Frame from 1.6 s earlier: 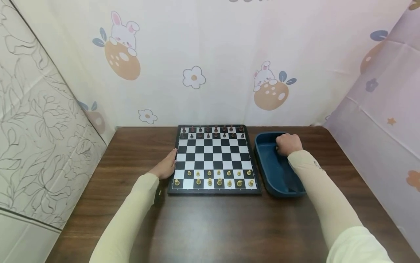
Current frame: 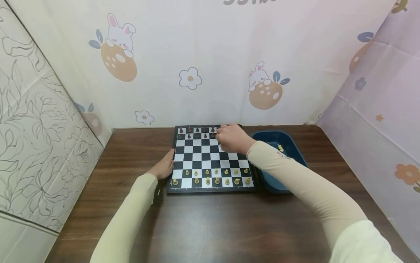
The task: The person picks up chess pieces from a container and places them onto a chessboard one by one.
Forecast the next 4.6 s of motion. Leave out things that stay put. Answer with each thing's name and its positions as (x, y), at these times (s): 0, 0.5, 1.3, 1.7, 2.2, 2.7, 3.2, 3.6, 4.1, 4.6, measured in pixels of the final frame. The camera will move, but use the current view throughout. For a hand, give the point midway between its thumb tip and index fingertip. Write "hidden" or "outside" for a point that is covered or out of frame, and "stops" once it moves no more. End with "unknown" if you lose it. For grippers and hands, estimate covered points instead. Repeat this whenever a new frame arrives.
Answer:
right hand: (227, 144) (196, 157) (181, 170) (194, 161) (244, 145) (280, 144) (288, 148) (286, 148) stops

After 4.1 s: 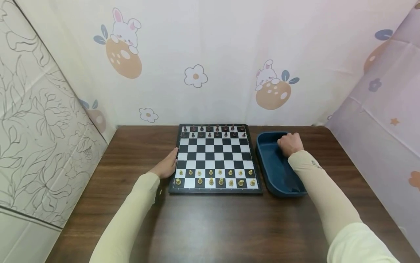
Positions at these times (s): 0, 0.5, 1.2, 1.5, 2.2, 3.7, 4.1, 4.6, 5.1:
right hand: (291, 147) (291, 148) (291, 148) (291, 146) (274, 141) (192, 180) (190, 181) (208, 162) (253, 144)

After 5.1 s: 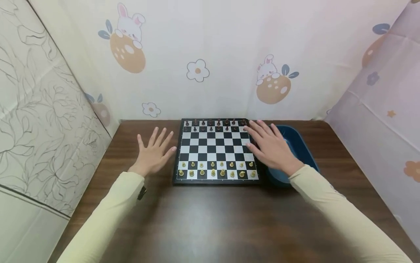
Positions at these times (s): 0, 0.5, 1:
right hand: (253, 136) (268, 141) (269, 141)

